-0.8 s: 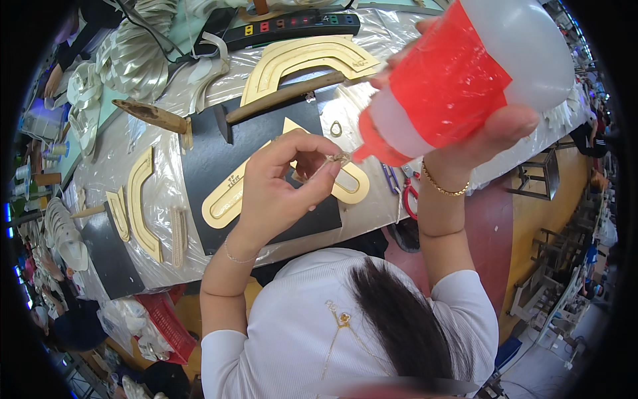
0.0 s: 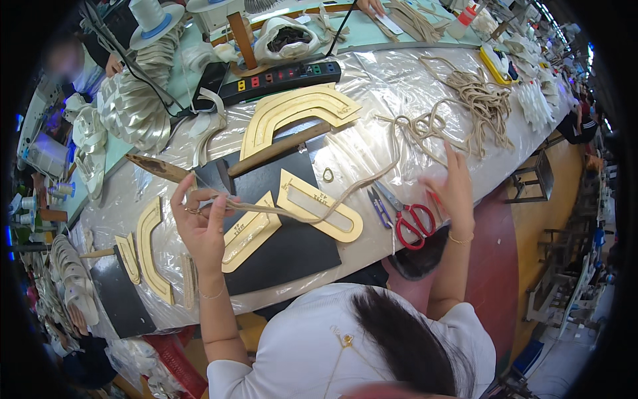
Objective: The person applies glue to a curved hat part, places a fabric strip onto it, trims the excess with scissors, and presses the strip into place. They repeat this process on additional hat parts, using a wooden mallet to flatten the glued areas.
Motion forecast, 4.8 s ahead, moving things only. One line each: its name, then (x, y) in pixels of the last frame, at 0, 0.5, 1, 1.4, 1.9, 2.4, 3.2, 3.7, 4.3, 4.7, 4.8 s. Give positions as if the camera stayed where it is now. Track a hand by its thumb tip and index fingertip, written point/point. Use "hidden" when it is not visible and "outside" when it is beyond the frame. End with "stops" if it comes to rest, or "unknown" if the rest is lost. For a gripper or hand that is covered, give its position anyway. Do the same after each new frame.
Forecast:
glue bottle with red label: (437, 198) (450, 183) stops
long beige fabric strip: (319, 217) (360, 152) (474, 181) (357, 175) (381, 206) (313, 207) (312, 216) (291, 238) (278, 254) (271, 249) (271, 248)
yellow U-shaped template with open slot: (319, 206) (319, 206) (320, 207) (323, 206) (307, 205) (296, 224) (285, 233) (280, 243) stops
yellow U-shaped template with backed groove: (249, 232) (249, 232) (249, 232) (249, 232) (225, 232) (206, 232) stops
left hand: (223, 198)/(194, 175) (241, 226)/(218, 200) (312, 222)/(304, 200) (325, 225)/(307, 197) (256, 230)/(229, 207) (289, 247)/(273, 213) (276, 261)/(243, 234) (271, 263)/(239, 234) (268, 266)/(259, 253) (266, 267)/(254, 257) (266, 267)/(256, 258)
right hand: (420, 178)/(438, 147) (371, 101)/(363, 90) (506, 132)/(510, 115) (357, 183)/(358, 179) (318, 200)/(322, 197) (316, 213)/(319, 207) (315, 224)/(310, 212) (288, 247)/(281, 235) (282, 258)/(276, 247) (278, 249)/(273, 241) (278, 248)/(274, 239)

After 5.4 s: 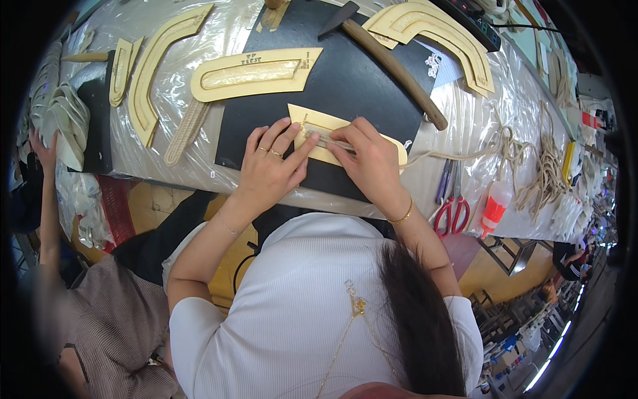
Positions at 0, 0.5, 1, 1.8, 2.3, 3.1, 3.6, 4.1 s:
long beige fabric strip: (334, 143) (333, 144) (332, 145) (358, 153) (361, 154) (382, 161) (384, 162) (409, 161)
left hand: (300, 161)/(316, 136) (300, 160)/(315, 134) (309, 166)/(324, 139) (337, 180)/(341, 141) (343, 184)/(351, 149) (361, 188)/(368, 156) (364, 188)/(378, 159) (365, 153)/(374, 126)
right hand: (331, 146)/(338, 140) (338, 147)/(342, 143) (337, 148)/(340, 144) (376, 162)/(379, 156) (375, 161)/(378, 157) (396, 167)/(400, 159) (396, 165)/(399, 160) (444, 224)/(460, 209)

